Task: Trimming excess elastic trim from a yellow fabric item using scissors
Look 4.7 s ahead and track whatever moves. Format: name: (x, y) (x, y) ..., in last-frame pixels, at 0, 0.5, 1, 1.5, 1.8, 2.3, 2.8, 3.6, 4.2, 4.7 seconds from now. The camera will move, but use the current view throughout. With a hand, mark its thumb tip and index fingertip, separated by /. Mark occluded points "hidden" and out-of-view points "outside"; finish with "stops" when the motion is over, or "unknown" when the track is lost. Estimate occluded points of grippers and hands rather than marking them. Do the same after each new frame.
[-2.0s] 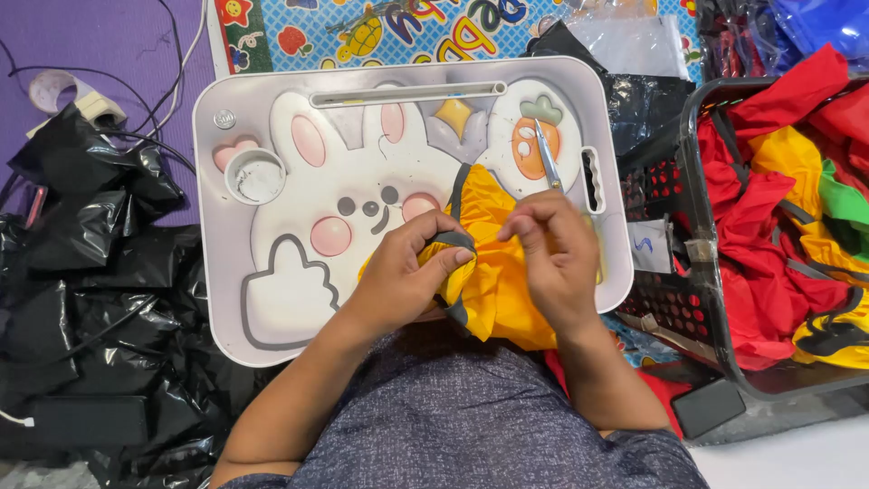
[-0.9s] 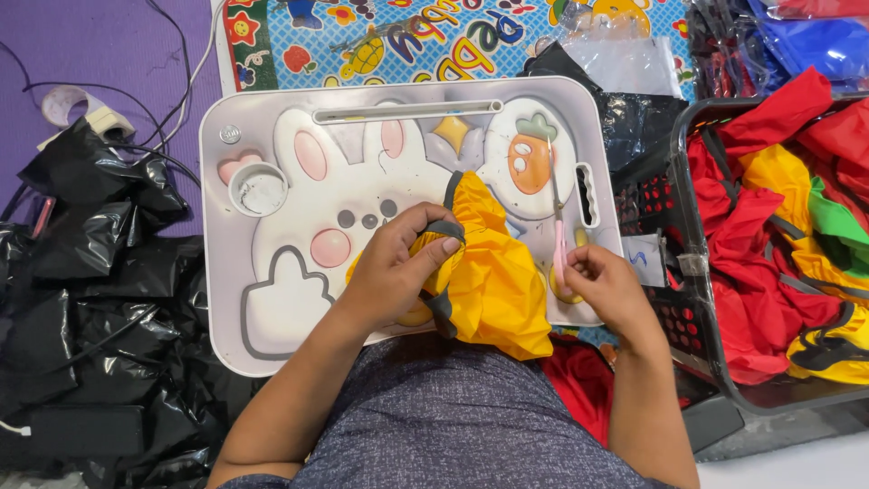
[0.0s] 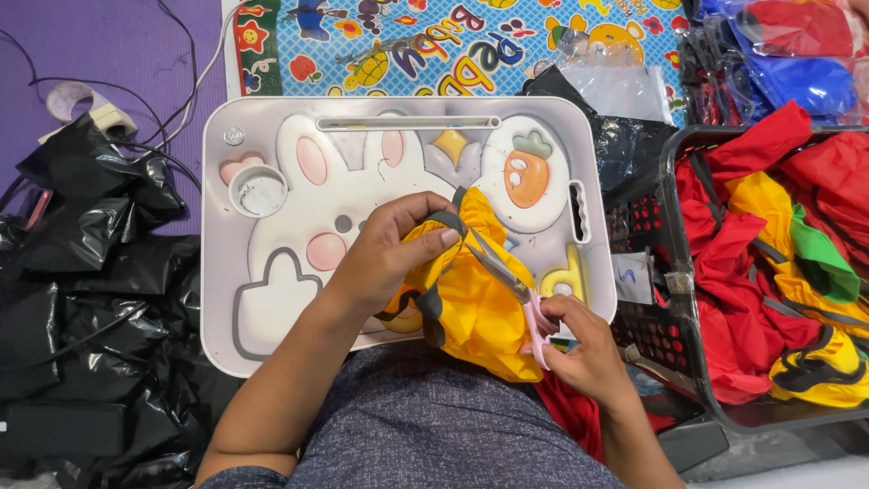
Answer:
pink-handled scissors: (524, 296) (521, 290) (561, 271) (506, 286) (487, 289) (486, 286) (488, 288) (502, 286) (493, 289) (504, 284)
left hand: (454, 235)/(456, 227) (454, 247)/(464, 236) (443, 225)/(450, 214) (438, 230)/(417, 221) (435, 229)/(419, 222) (430, 232)/(415, 219) (434, 230)/(421, 219) (435, 229)/(420, 218) (437, 237)/(424, 220) (438, 236)/(424, 225)
right hand: (520, 345)/(541, 326) (531, 329)/(530, 308) (534, 327)/(553, 300) (487, 348)/(517, 317) (477, 350)/(505, 320) (478, 345)/(507, 317) (476, 353)/(507, 333) (490, 353)/(509, 323) (489, 353)/(515, 331) (493, 352)/(506, 322)

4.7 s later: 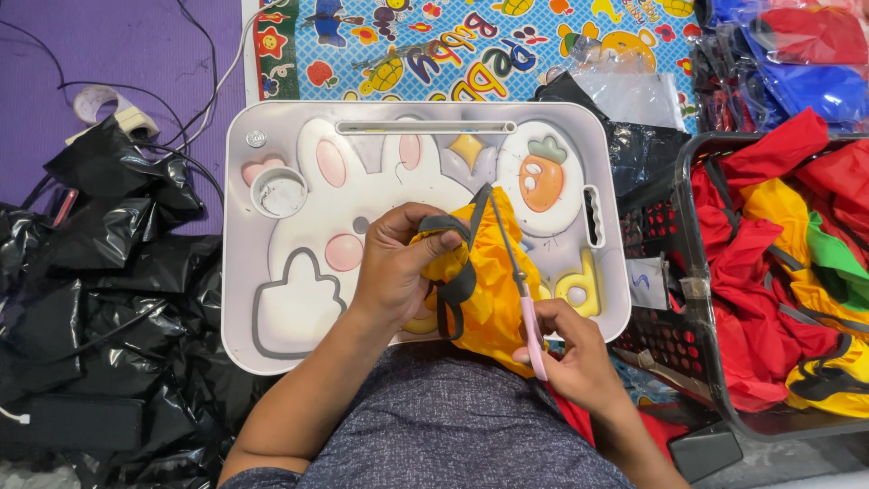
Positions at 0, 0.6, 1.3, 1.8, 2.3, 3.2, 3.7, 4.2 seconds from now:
right hand: (509, 352)/(522, 323) (512, 336)/(527, 315) (501, 351)/(533, 322) (512, 337)/(540, 336) (505, 351)/(533, 321) (515, 343)/(545, 323) (527, 330)/(537, 316) (537, 335)/(548, 316)

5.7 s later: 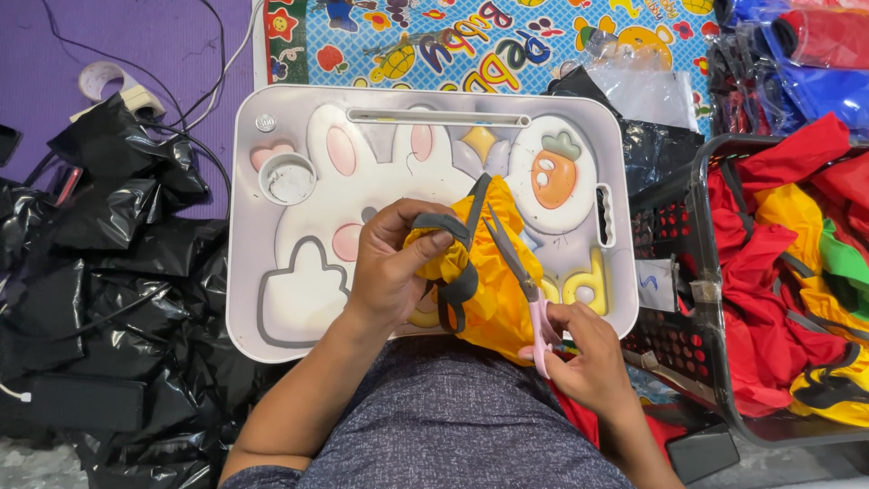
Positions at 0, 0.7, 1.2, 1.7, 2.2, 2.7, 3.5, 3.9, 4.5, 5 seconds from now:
pink-handled scissors: (531, 291) (535, 290) (533, 290) (530, 290) (531, 283) (527, 288) (580, 246) (576, 224) (565, 225) (564, 224)
left hand: (447, 238)/(439, 218) (456, 241)/(446, 226) (455, 243)/(445, 228) (456, 244)/(446, 231) (456, 245)/(449, 232) (455, 241)/(451, 232) (447, 229)/(439, 219) (443, 235)/(435, 221) (447, 230)/(454, 211) (456, 242)/(452, 237)
right hand: (518, 350)/(547, 324) (534, 331)/(560, 323) (530, 326)/(557, 326) (527, 332)/(554, 319) (528, 327)/(553, 321) (521, 338)/(549, 317) (569, 305)/(583, 290) (579, 273)/(593, 262) (565, 270)/(576, 264) (562, 269)/(575, 257)

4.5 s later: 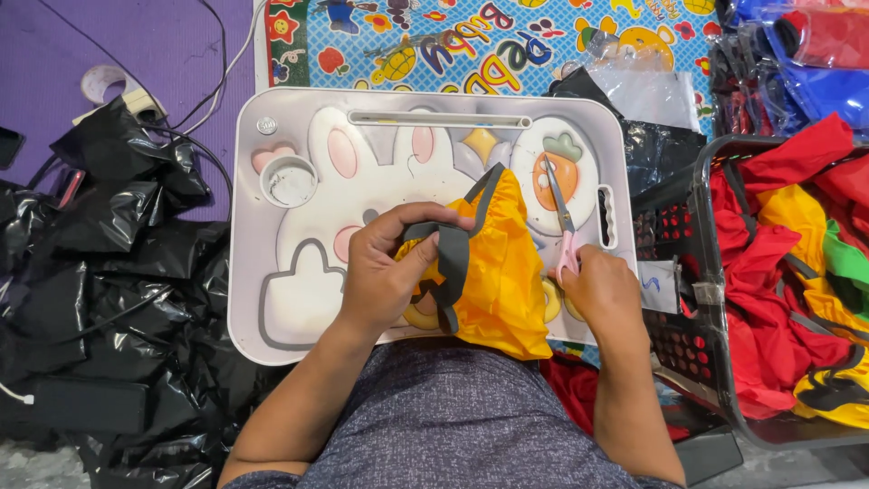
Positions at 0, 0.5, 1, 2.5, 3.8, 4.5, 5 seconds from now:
yellow fabric item with gray trim: (492, 268) (495, 265) (486, 261) (498, 268) (477, 277) (477, 278) (476, 270)
pink-handled scissors: (566, 227) (565, 226) (562, 228) (562, 230) (524, 304) (528, 308) (544, 305)
left hand: (447, 234)/(454, 215) (456, 246)/(453, 241) (445, 244)/(442, 261) (461, 239)/(455, 228) (453, 236)/(431, 231) (438, 245)/(429, 240) (442, 241)/(425, 241)
right hand: (566, 272)/(577, 266) (563, 272)/(577, 259) (558, 272)/(576, 254) (554, 277)/(577, 268) (534, 354)/(545, 329) (530, 351)/(557, 352) (530, 356)/(551, 332)

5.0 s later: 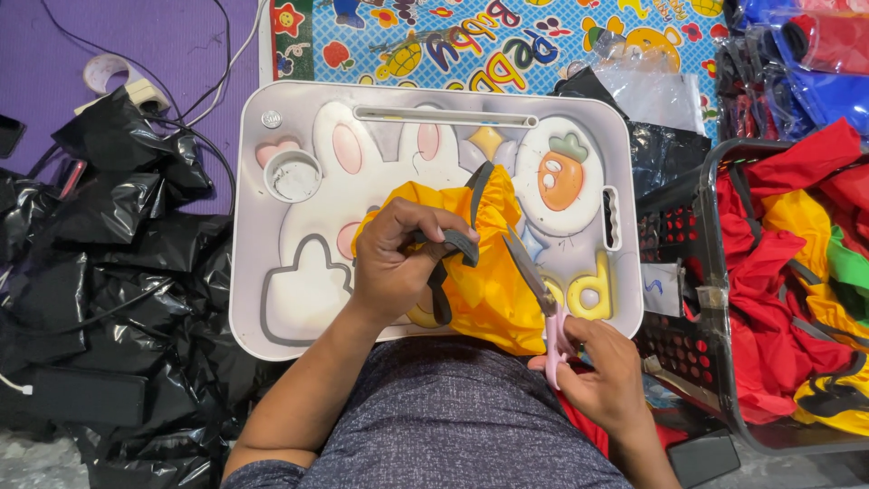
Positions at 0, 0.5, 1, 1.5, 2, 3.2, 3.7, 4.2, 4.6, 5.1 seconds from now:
pink-handled scissors: (549, 306) (535, 309) (543, 306) (540, 303) (541, 301) (541, 300) (535, 304) (534, 299) (529, 297) (526, 300)
right hand: (534, 357)/(555, 333) (552, 353)/(563, 353) (555, 352)/(563, 339) (550, 340)/(568, 346) (561, 333)/(568, 341) (553, 333)/(566, 339) (551, 339)/(560, 340) (547, 332)/(556, 331) (537, 333)/(557, 342) (525, 344)/(547, 334)

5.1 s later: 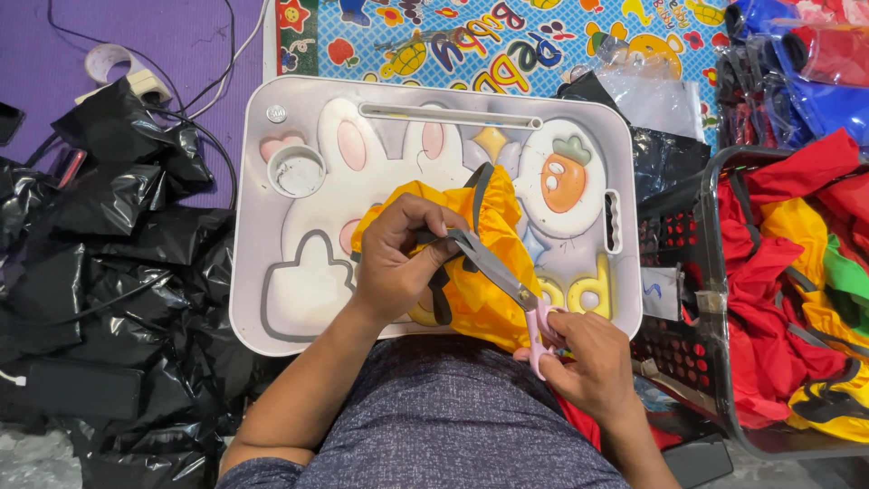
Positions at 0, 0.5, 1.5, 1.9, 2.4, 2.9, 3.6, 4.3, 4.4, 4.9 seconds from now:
yellow fabric item with gray trim: (479, 277) (479, 275) (480, 262) (478, 256) (485, 254) (485, 255) (417, 233) (390, 227) (390, 228) (399, 231)
pink-handled scissors: (528, 300) (529, 295) (548, 280) (588, 244) (587, 244) (582, 275) stops
left hand: (457, 241)/(438, 234) (456, 238)/(444, 230) (451, 221)/(461, 210) (449, 236)/(441, 249) (454, 231)/(462, 233) (440, 242)/(446, 232) (293, 175)/(295, 167) (471, 216)/(483, 221) (468, 214)/(481, 218) (450, 233)/(478, 236)
right hand: (526, 344)/(549, 335) (538, 340)/(553, 339) (533, 340)/(557, 313) (587, 295)/(604, 282) (578, 290)/(592, 282) (569, 249)/(578, 228) (548, 205)/(532, 201) (577, 189)/(570, 185) (564, 200)/(559, 195) (532, 212)/(525, 216)

